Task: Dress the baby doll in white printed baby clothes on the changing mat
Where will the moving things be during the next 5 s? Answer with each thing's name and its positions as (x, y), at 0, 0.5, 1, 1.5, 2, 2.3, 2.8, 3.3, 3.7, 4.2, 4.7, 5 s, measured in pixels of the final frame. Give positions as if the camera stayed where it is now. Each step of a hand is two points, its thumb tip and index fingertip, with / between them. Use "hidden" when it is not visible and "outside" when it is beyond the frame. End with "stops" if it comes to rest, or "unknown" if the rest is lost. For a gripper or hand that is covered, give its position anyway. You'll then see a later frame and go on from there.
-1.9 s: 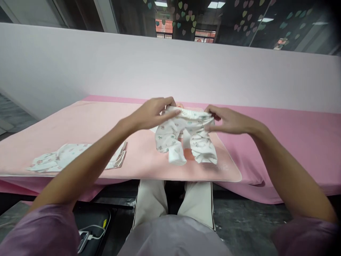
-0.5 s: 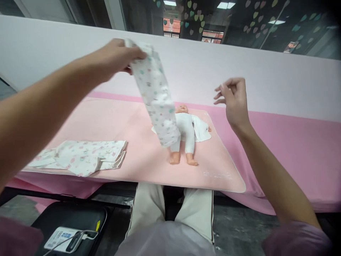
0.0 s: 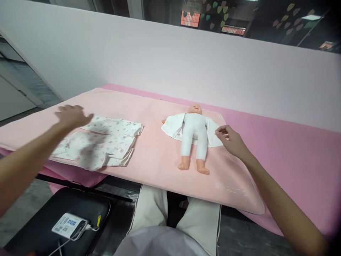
baby doll: (194, 131) (194, 133) (194, 131) (202, 131) (197, 129) (195, 130) (194, 131) (191, 131) (193, 129) (194, 128) (256, 144) (270, 148)
white baby shirt with green print: (176, 128) (179, 132) (179, 131) (185, 130) (183, 134) (179, 130) (207, 138) (206, 137) (208, 135) stops
left hand: (115, 108)/(103, 111) (182, 122)/(180, 115) (178, 121)/(179, 116) (176, 119)/(177, 114) (192, 117)/(193, 113) (208, 125)/(208, 122) (206, 124)/(207, 118) (202, 119)/(202, 114) (202, 119)/(204, 114) (181, 119)/(177, 117) (236, 131)/(228, 129) (253, 137)/(243, 134)
right hand: (217, 132)/(217, 132) (187, 121)/(186, 117) (182, 121)/(183, 116) (196, 115)/(197, 110) (205, 120)/(204, 118) (210, 126)/(209, 125) (212, 128)/(213, 123) (212, 131)/(215, 127) (219, 125)/(219, 120) (213, 121)/(216, 121) (267, 134)/(275, 135) (285, 141)/(291, 144)

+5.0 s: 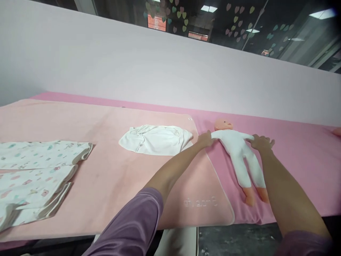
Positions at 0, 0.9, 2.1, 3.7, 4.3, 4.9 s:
baby doll: (235, 147) (243, 152) stops
white baby shirt with green print: (156, 140) (160, 140) (161, 144) (158, 154) (147, 170) (87, 126)
left hand: (219, 139)/(211, 136) (127, 144)/(118, 146) (150, 128)/(147, 129) (133, 132)/(134, 127) (157, 163)/(151, 138) (27, 101)/(29, 97)
right hand: (246, 137)/(252, 138) (198, 149)/(202, 152) (171, 131)/(175, 129) (181, 137)/(197, 150) unknown

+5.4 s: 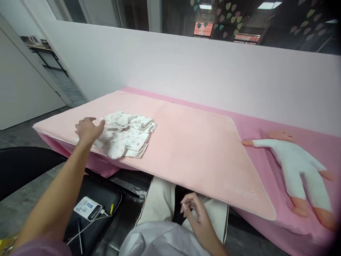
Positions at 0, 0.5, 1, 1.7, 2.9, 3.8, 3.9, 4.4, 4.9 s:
white baby shirt with pink print: (121, 144) (152, 155) (212, 177) (209, 194) (198, 141) (199, 134) (198, 134) (198, 135) (198, 137)
right hand: (185, 205)/(182, 205) (173, 217)/(170, 222) (193, 186)/(201, 169) (222, 175)/(220, 185) (242, 138)/(248, 143) (203, 148)/(205, 147) (203, 148)/(205, 148) (191, 129)/(195, 129) (195, 129)/(199, 130)

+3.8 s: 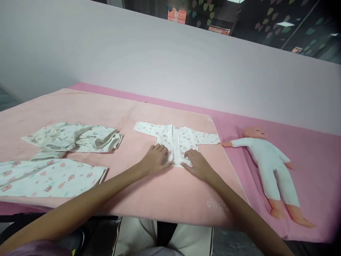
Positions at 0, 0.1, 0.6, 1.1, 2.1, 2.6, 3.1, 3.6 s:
left hand: (172, 161)/(167, 156) (174, 164)/(170, 161) (167, 162)/(169, 156) (166, 162)/(168, 163) (173, 155)/(171, 159) (142, 155)/(141, 146) (150, 176)/(156, 159) (169, 144)/(169, 140)
right hand: (182, 163)/(184, 160) (182, 162)/(184, 161) (168, 137)/(173, 136) (172, 136)/(178, 137) (176, 132)/(179, 135) (159, 134)/(156, 130) (157, 137)/(162, 127) (179, 158)/(182, 154)

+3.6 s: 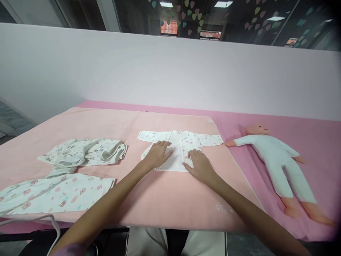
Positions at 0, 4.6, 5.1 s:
white baby shirt with green print: (71, 154) (142, 128) (142, 120)
white baby shirt with pink print: (178, 150) (182, 166) (182, 166)
left hand: (173, 150)/(172, 146) (104, 97)/(104, 101) unknown
right hand: (184, 162)/(186, 159) (149, 98)/(155, 99) (147, 97)/(163, 103)

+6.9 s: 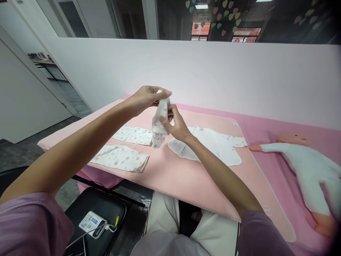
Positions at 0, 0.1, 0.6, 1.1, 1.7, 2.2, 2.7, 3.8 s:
white baby shirt with green print: (161, 119) (162, 119) (173, 124) (172, 124) (173, 129) (171, 128) (162, 102) (123, 125)
left hand: (171, 95)/(170, 97) (172, 98)/(172, 97) (172, 105)/(172, 104) (177, 97)/(174, 98) (178, 106)/(177, 97) (174, 104)/(171, 99) (173, 106)/(167, 111) unknown
right hand: (160, 115)/(164, 113) (169, 112)/(168, 118) (176, 121)/(178, 128) (168, 117)/(181, 109) (170, 113)/(172, 109) (167, 122)/(170, 116) (162, 117)/(162, 106) (133, 127)/(139, 125)

